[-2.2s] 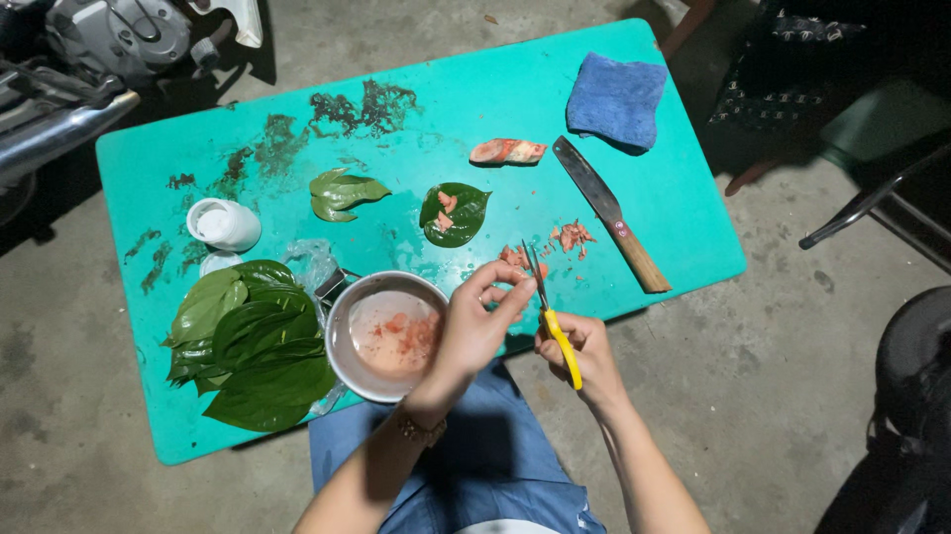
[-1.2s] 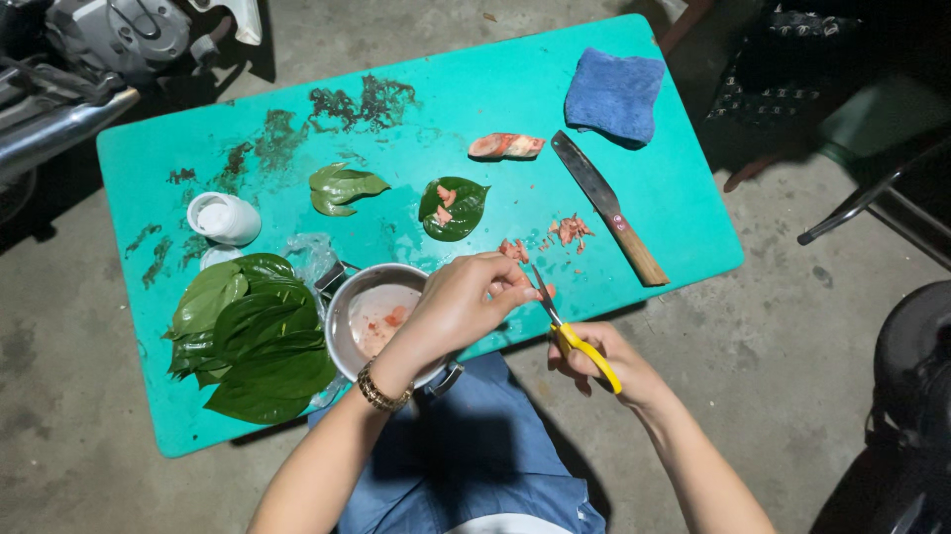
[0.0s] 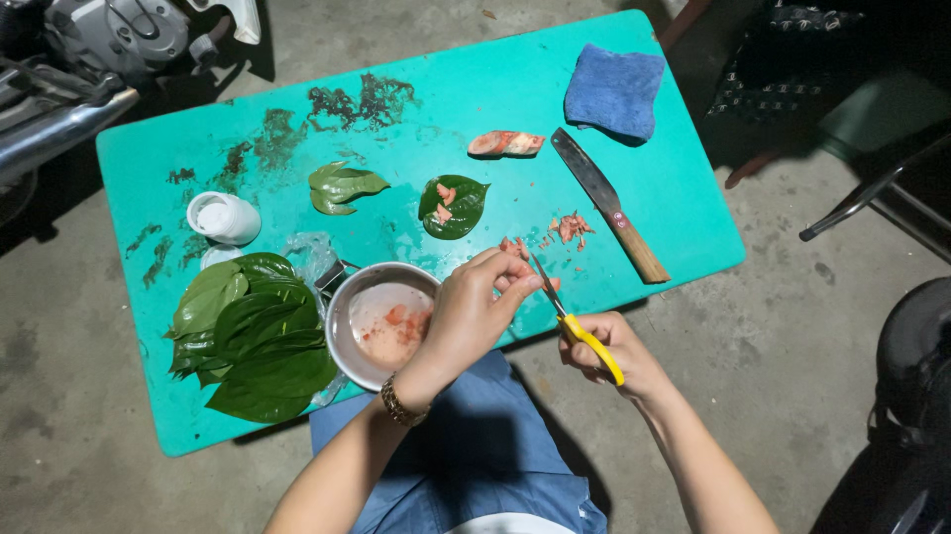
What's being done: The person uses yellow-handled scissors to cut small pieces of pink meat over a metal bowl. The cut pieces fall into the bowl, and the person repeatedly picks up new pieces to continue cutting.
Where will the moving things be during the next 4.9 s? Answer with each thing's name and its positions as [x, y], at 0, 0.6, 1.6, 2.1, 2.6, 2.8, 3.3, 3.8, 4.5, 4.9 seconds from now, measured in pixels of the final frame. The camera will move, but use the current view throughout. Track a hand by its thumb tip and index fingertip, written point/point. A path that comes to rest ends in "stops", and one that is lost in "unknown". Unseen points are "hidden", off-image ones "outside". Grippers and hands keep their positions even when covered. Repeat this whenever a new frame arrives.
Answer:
yellow-handled scissors: [569, 322] [562, 324] [547, 316] [549, 316] [546, 311] [541, 322] [563, 331] stops
left hand: [538, 282]/[525, 277] [532, 283]/[529, 282] [520, 285]/[522, 278] [520, 285]/[523, 278] [527, 288]/[527, 277] [518, 278]/[521, 273] [533, 298]/[533, 296] [530, 294]/[530, 291] stops
right hand: [577, 351]/[569, 356] [568, 358]/[548, 352] [551, 341]/[528, 343] [560, 346]/[540, 351] [550, 339]/[535, 347] [541, 347]/[520, 344] [569, 368]/[548, 360] [563, 364]/[542, 352] [557, 360]/[549, 354] [562, 358]/[558, 356]

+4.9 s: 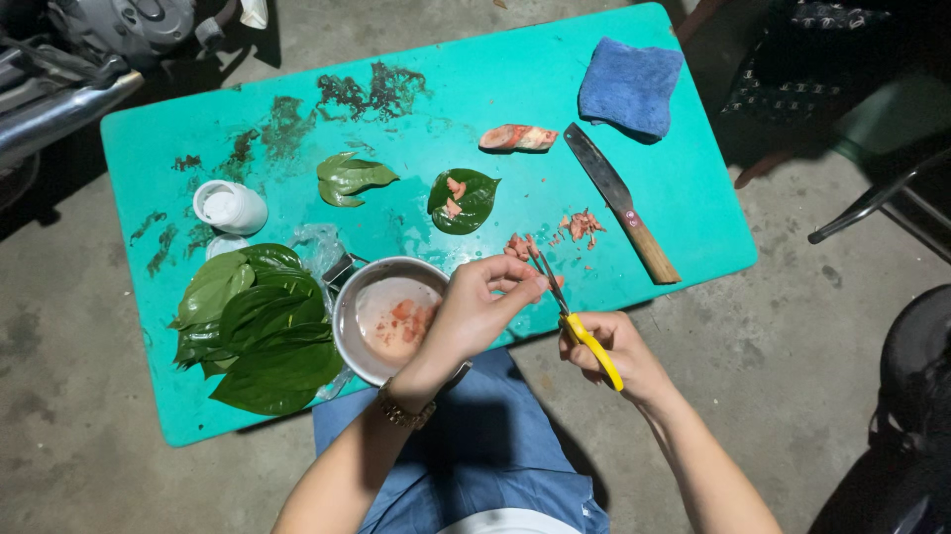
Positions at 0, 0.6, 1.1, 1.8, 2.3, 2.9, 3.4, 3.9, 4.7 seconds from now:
small pink meat piece: [544, 282] [545, 269] [543, 271] [541, 272] [521, 269] [536, 286] [535, 287] [534, 282] [539, 276]
left hand: [542, 285]/[542, 284] [531, 278]/[530, 276] [529, 279]/[531, 278] [528, 282]/[532, 282] [510, 271]/[511, 272] [528, 286]/[525, 282] [527, 283]/[526, 282] [524, 276]/[525, 274] [528, 280]/[522, 269]
right hand: [571, 354]/[565, 352] [569, 344]/[536, 341] [570, 338]/[542, 342] [568, 341]/[550, 349] [568, 356]/[548, 354] [573, 359]/[552, 354] [576, 358]/[559, 355] [560, 353]/[555, 354] [569, 345]/[536, 351]

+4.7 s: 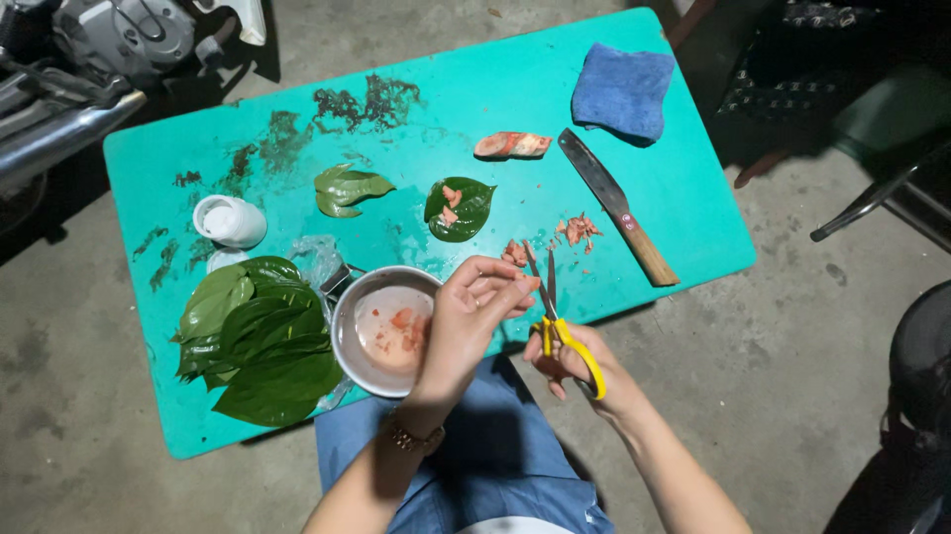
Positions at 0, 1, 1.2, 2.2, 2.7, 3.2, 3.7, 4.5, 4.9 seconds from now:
right hand: [564, 351]/[533, 357] [570, 366]/[550, 365] [566, 366]/[550, 366] [556, 364]/[548, 364] [570, 361]/[547, 371] [555, 355]/[528, 368] [555, 366]/[533, 367] [553, 358]/[522, 364] [553, 360]/[524, 364]

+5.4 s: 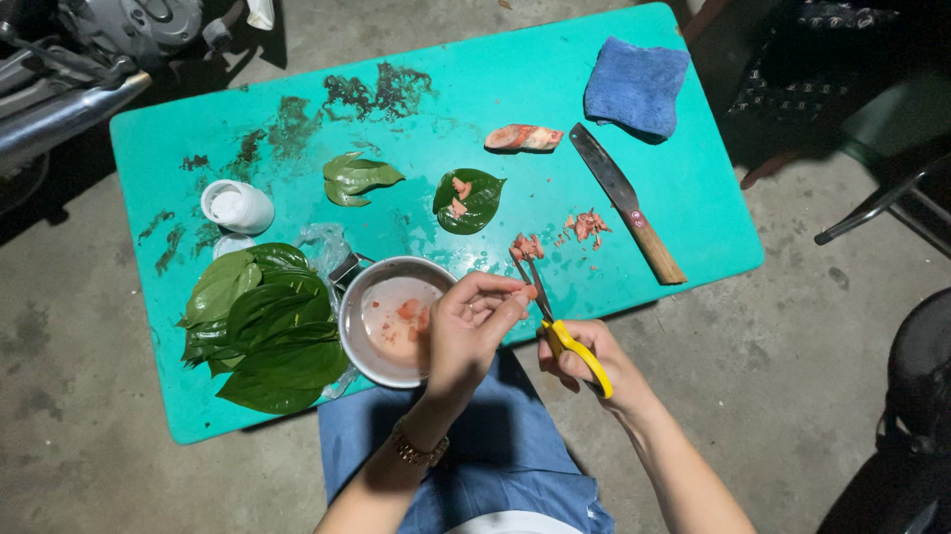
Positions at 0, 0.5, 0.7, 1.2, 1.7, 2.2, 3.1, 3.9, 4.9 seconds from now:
yellow-handled scissors: [554, 328] [556, 327] [579, 319] [614, 341] [594, 343] [598, 342] [547, 342] [564, 325] [566, 321]
small pink meat piece: [529, 292] [538, 288] [535, 279] [531, 252] hidden hidden hidden hidden hidden
small pink meat piece: hidden hidden hidden hidden hidden hidden [511, 288] [559, 280] [561, 279]
left hand: [521, 300]/[519, 288] [528, 298]/[522, 286] [520, 287]/[524, 276] [526, 244]/[531, 240] [414, 323]/[419, 313] [443, 312]/[447, 305] [495, 300]/[503, 284] [548, 288]/[545, 283] [553, 287]/[554, 271]
right hand: [569, 360]/[546, 358] [565, 355]/[534, 354] [586, 335]/[549, 344] [613, 355]/[583, 366] [586, 359]/[567, 365] [578, 366]/[566, 363] [537, 378]/[527, 357] [567, 354]/[550, 354] [579, 354]/[543, 344]

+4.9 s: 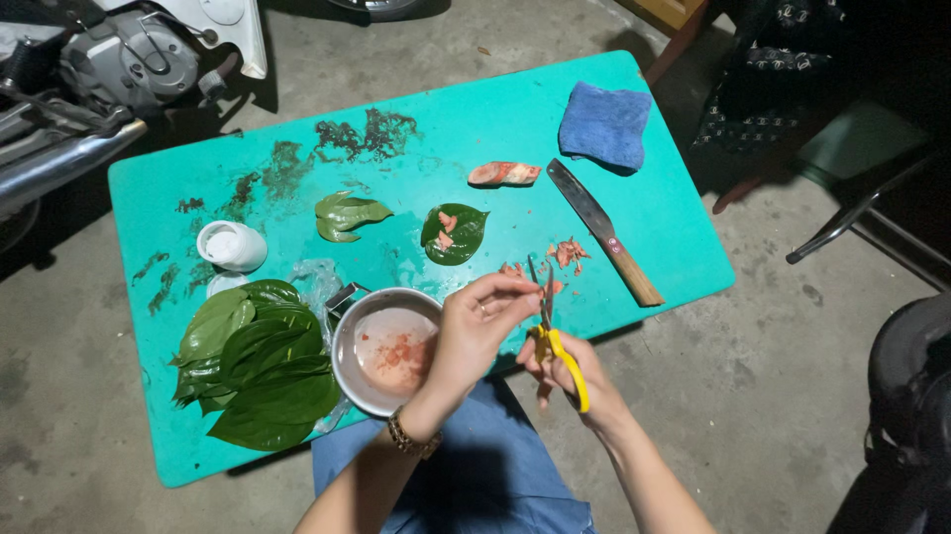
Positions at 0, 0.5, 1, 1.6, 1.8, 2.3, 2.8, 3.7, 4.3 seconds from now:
left hand: [533, 302]/[534, 288] [531, 304]/[519, 273] [535, 308]/[513, 275] [530, 304]/[509, 273] [531, 302]/[509, 274] [522, 304]/[523, 285] [525, 309]/[526, 293] [518, 310]/[514, 290] [519, 314]/[504, 282]
right hand: [561, 365]/[528, 359] [565, 367]/[546, 367] [559, 372]/[538, 359] [560, 371]/[556, 366] [554, 369]/[553, 364] [559, 365]/[518, 357] [555, 359]/[532, 364] [566, 373]/[543, 376] [567, 380]/[544, 375]

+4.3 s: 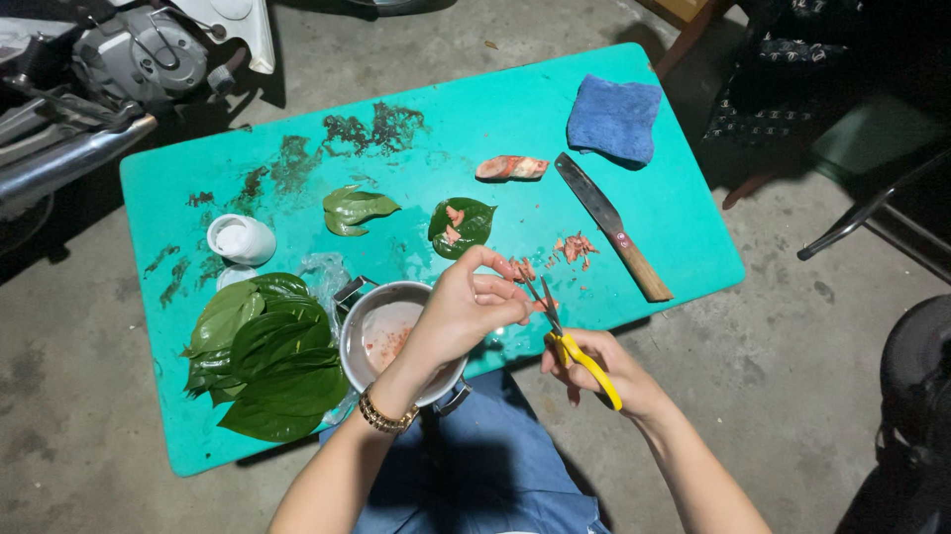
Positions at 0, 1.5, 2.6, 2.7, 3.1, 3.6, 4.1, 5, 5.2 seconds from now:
yellow-handled scissors: [562, 340] [549, 335] [539, 333] [539, 333] [542, 333] [559, 343] [561, 341] [564, 337] [555, 335]
left hand: [524, 308]/[509, 276] [523, 298]/[519, 287] [518, 305]/[510, 299] [517, 307]/[509, 301] [517, 308]/[510, 302] [516, 301]/[519, 295] [521, 302]/[523, 297] [510, 295]/[514, 286] [511, 296]/[518, 285]
right hand: [571, 375]/[548, 369] [552, 367]/[532, 362] [554, 359]/[518, 365] [551, 358]/[523, 368] [554, 359]/[530, 372] [572, 370]/[544, 373] [573, 375]/[551, 375] [583, 366]/[542, 368] [574, 365]/[539, 371]

